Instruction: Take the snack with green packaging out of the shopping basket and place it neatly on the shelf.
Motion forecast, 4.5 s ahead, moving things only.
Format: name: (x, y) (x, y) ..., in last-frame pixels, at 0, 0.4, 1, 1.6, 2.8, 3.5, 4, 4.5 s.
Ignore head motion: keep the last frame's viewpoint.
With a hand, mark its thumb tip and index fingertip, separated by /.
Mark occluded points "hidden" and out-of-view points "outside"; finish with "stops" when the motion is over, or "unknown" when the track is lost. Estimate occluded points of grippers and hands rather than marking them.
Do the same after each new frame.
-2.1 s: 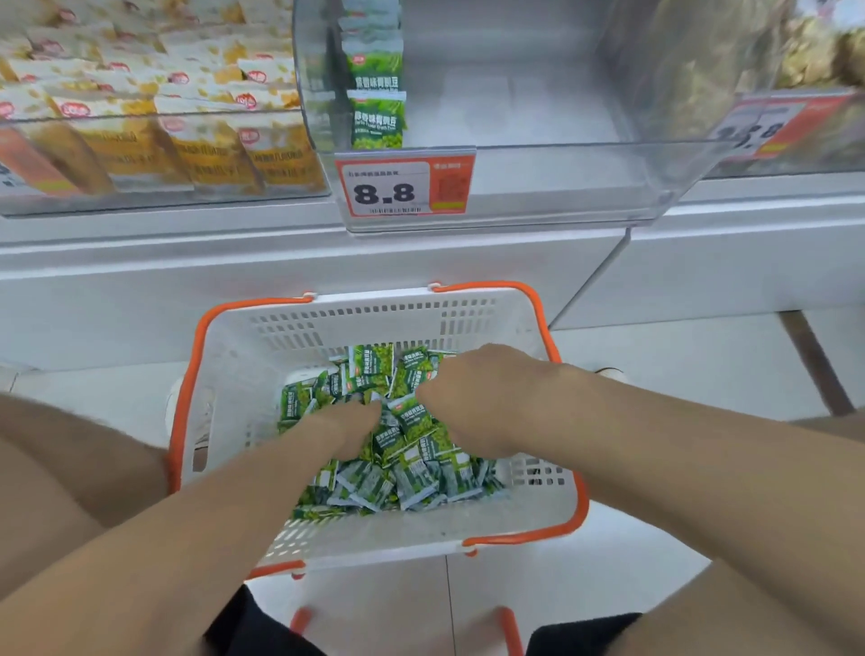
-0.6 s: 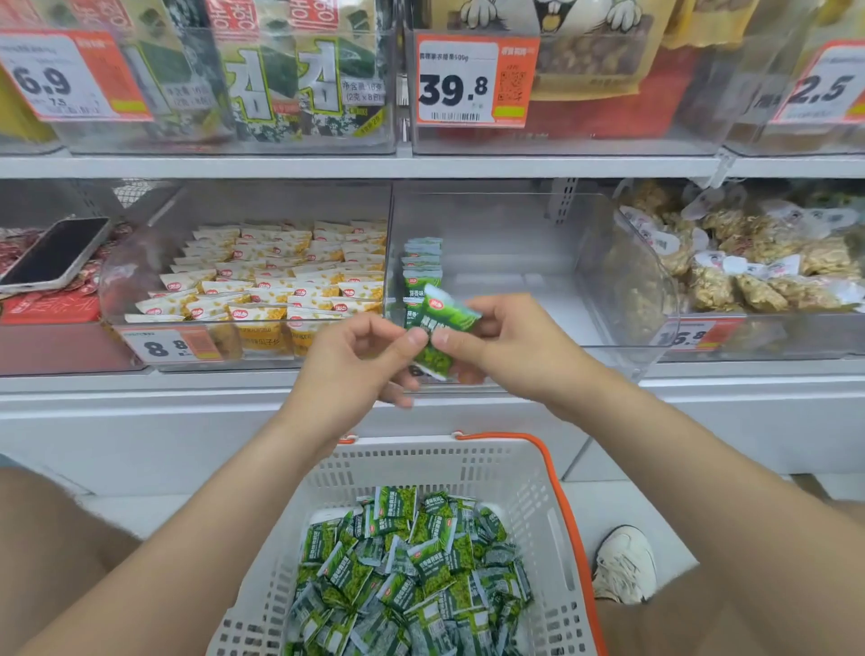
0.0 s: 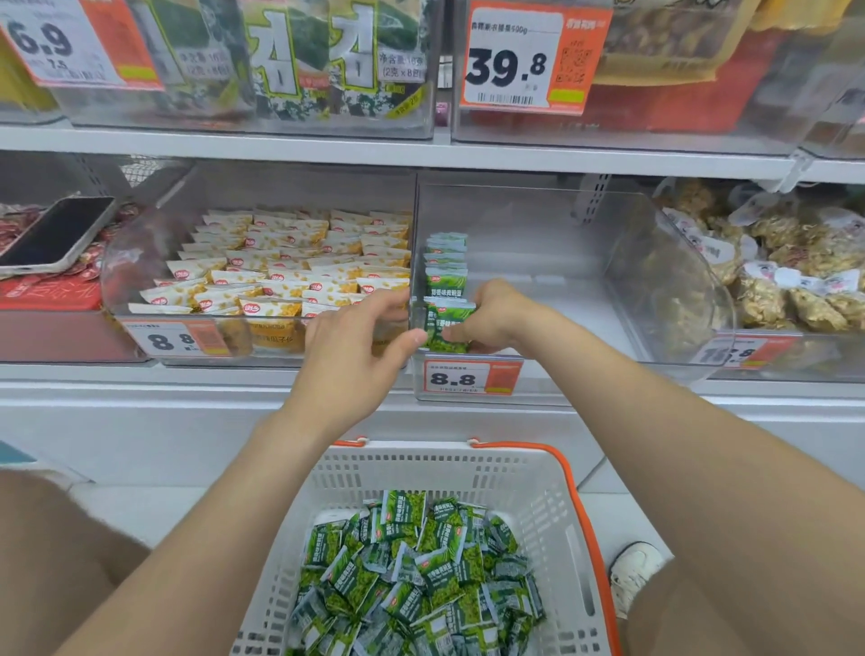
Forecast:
green snack packet: hidden hidden hidden hidden (405, 512) (470, 397) (479, 305) (443, 329)
left hand: (423, 328)/(412, 296) (422, 326)/(417, 294) (421, 327)/(417, 294) (373, 356)/(371, 379) (386, 512)/(404, 502) (464, 362)/(468, 344) (407, 290)/(416, 292) (395, 321)/(409, 296)
right hand: (438, 338)/(458, 327) (432, 324)/(454, 300) (437, 322)/(460, 305) (468, 342)/(465, 349) (494, 507)/(490, 513) (470, 385)/(487, 378) (480, 300)/(485, 295) (446, 343)/(463, 317)

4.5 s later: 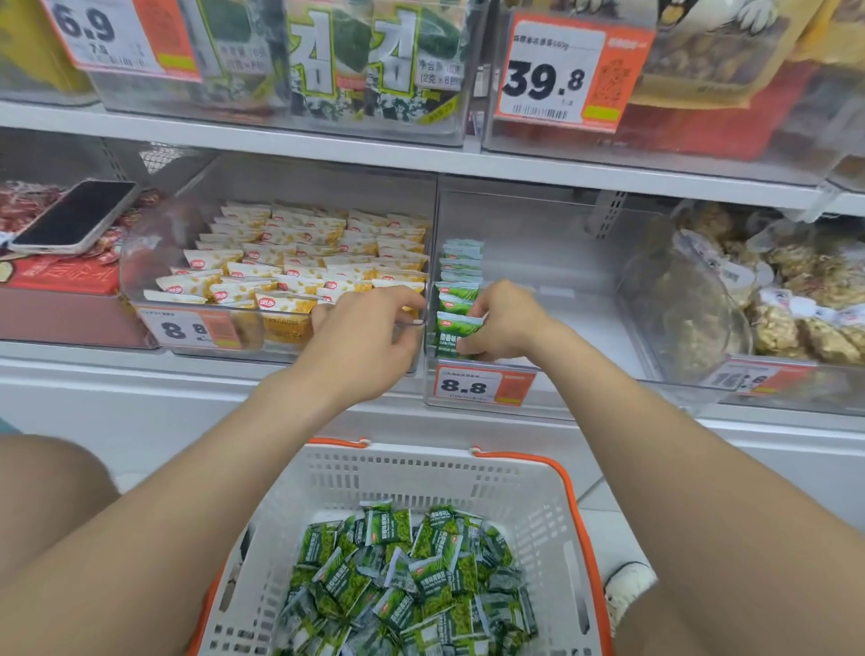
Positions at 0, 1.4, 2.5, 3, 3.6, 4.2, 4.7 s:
green snack packet: hidden hidden (427, 510) (462, 392) (487, 309) (451, 332) (456, 334)
left hand: (411, 325)/(426, 301) (343, 554)/(348, 559) (421, 481)/(433, 494) (459, 345)/(446, 363) (419, 323)/(420, 310) (421, 321)/(415, 360) (422, 323)/(414, 365)
right hand: (458, 350)/(476, 325) (482, 546)/(483, 557) (482, 513)/(474, 514) (473, 393)/(485, 407) (500, 319)/(518, 318) (466, 352)/(474, 329) (475, 349)/(493, 327)

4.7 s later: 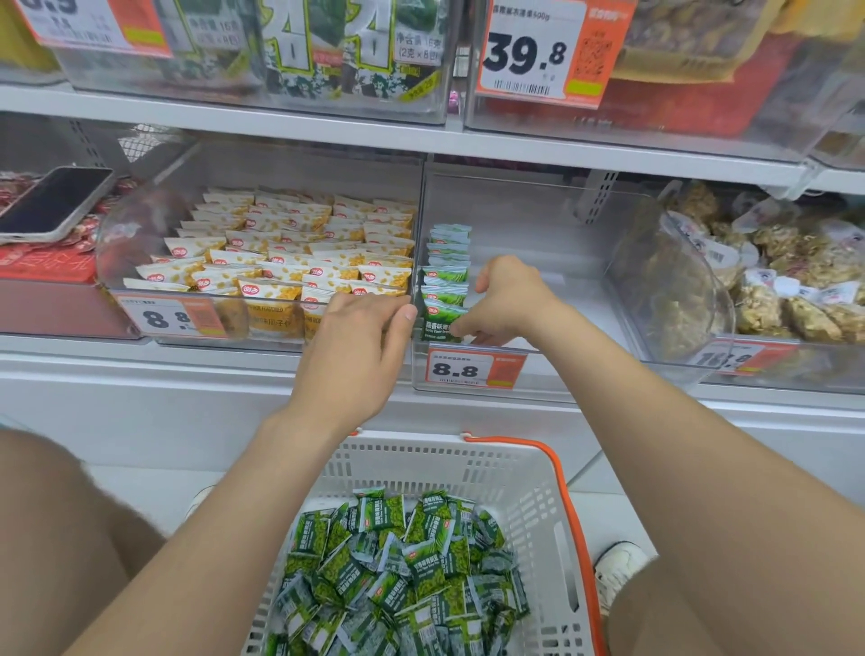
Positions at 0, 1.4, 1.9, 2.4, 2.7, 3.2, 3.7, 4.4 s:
green snack packet: hidden hidden (424, 515) (476, 380) (468, 343) (443, 330) stops
left hand: (406, 306)/(399, 348) (375, 525)/(371, 514) (416, 486)/(421, 485) (449, 348)/(451, 342) (426, 336)/(439, 320) (402, 338)/(433, 315) (403, 343)/(418, 326) (387, 482)/(377, 490)
right hand: (462, 333)/(479, 310) (473, 550)/(466, 557) (471, 484)/(472, 481) (477, 365)/(485, 370) (471, 325)/(482, 315) (455, 332)/(460, 326) (454, 317)/(477, 311) (476, 517)/(484, 522)

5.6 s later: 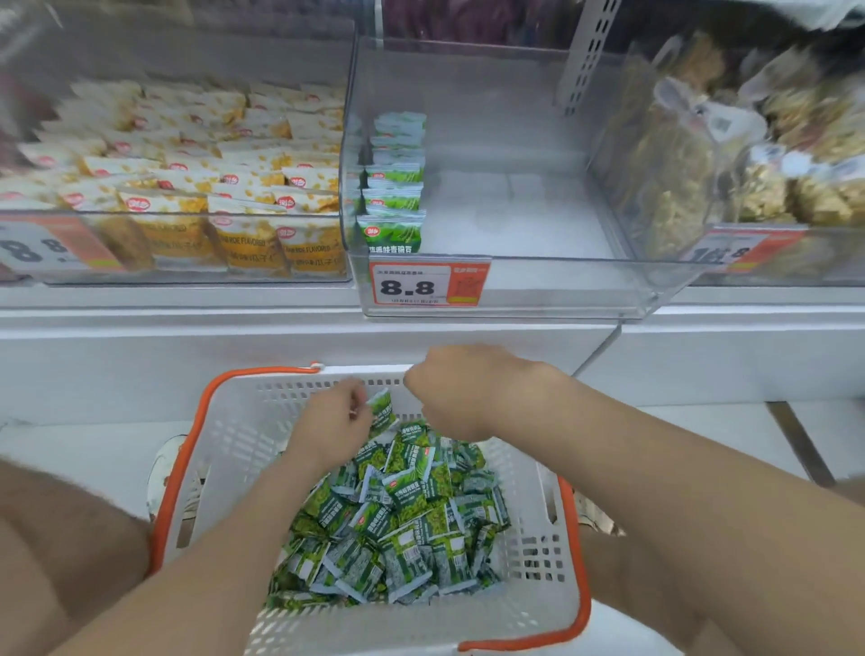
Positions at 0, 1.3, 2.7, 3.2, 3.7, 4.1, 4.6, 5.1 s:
green snack packet: (378, 410) (447, 179) (401, 238) stops
green snack packet: hidden hidden hidden hidden hidden (420, 459) (424, 293) (475, 177)
left hand: (365, 409)/(365, 413) (353, 179)/(379, 158) (411, 417)/(400, 424) (374, 562)/(434, 536) (402, 539)/(410, 535) (422, 431)/(434, 440) (425, 342)/(440, 304) (352, 239)/(360, 223)
right hand: (438, 394)/(438, 395) (444, 191)/(446, 195) (473, 467)/(480, 455) (490, 506)/(476, 505) (474, 497)/(465, 490) (497, 443)/(450, 408) (439, 280)/(451, 310) (468, 194)/(473, 154)

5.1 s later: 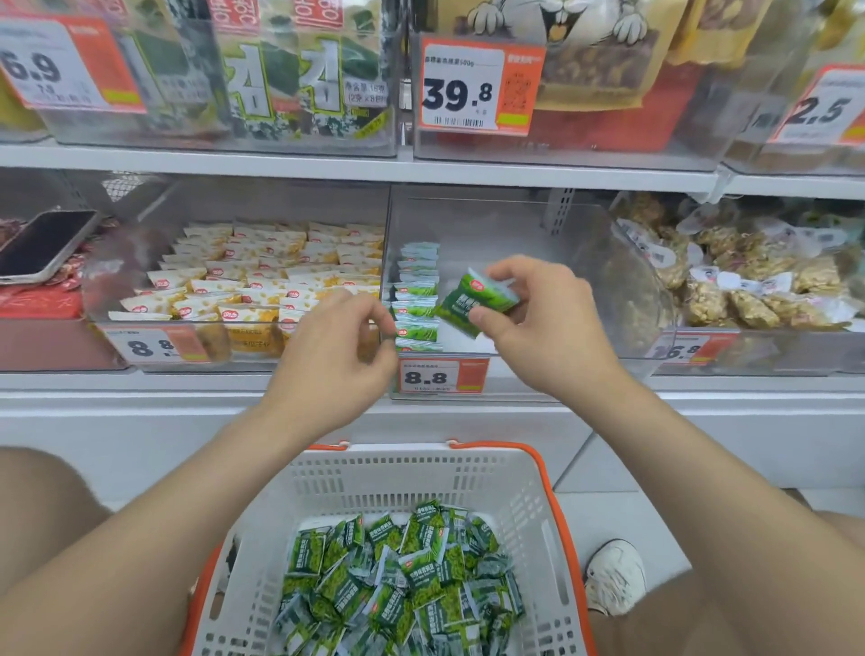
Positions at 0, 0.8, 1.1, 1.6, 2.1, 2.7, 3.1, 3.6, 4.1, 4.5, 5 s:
green snack packet: (474, 303) (422, 345) (419, 346) (409, 346) (419, 347) stops
green snack packet: hidden hidden hidden hidden hidden hidden hidden hidden (452, 549) (472, 427) (473, 317)
left hand: (388, 344)/(394, 334) (395, 334)/(389, 331) (397, 331)/(397, 331) (387, 291)/(402, 278) (395, 293)/(409, 277) (451, 474)/(433, 482) (397, 575)/(430, 551) (409, 633)/(434, 597) (458, 562)/(466, 545) (451, 420)/(459, 419) (413, 288)/(426, 286)
right hand: (471, 314)/(473, 289) (432, 349)/(448, 358) (424, 361)/(450, 356) (423, 364)/(427, 348) (419, 334)/(429, 345) (475, 479)/(486, 484) (500, 567)/(500, 568) (496, 571)/(493, 572) (508, 526)/(514, 533) (484, 438)/(490, 449) (463, 319)/(459, 314)

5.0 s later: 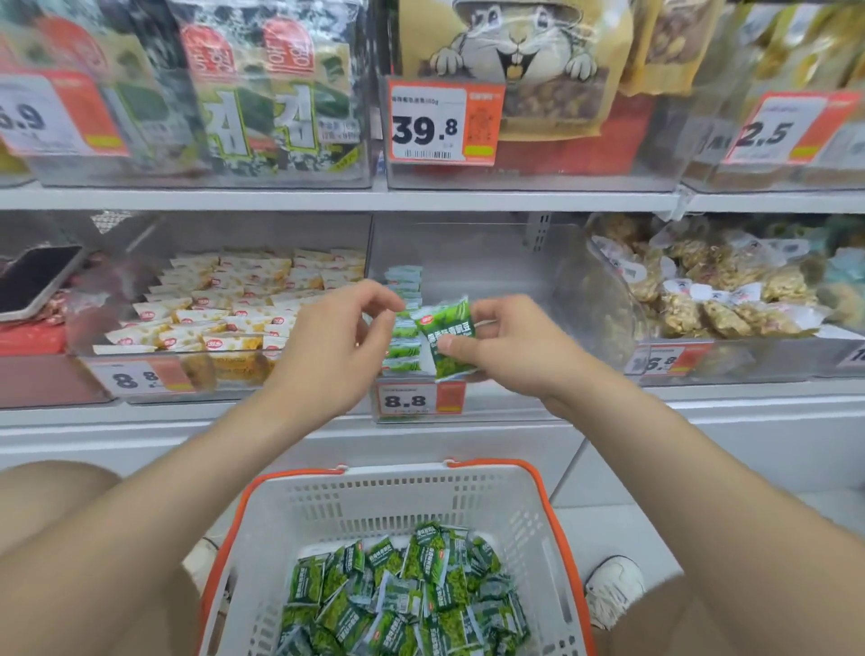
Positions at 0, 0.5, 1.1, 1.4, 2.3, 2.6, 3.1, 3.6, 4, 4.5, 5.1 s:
green snack packet: (449, 338) (444, 303) (439, 285) stops
green snack packet: hidden hidden hidden hidden hidden hidden hidden (456, 548) (476, 468) (456, 381) (456, 301)
left hand: (390, 313)/(403, 310) (397, 286)/(394, 294) (372, 285)/(395, 291) (383, 296)/(399, 294) (449, 561)/(432, 575) (434, 634)/(446, 618) (432, 602)/(432, 558) (461, 566)/(439, 553) (496, 477)/(483, 472) (463, 420)/(438, 394) (408, 294)/(401, 287)
right hand: (440, 341)/(437, 335) (448, 299)/(458, 292) (439, 275)/(450, 276) (451, 296)/(451, 287) (526, 563)/(518, 567) (531, 570)/(526, 576) (510, 544)/(504, 550) (498, 522)/(486, 523) (478, 467)/(510, 455) (453, 400)/(457, 381) (457, 302)/(461, 279)

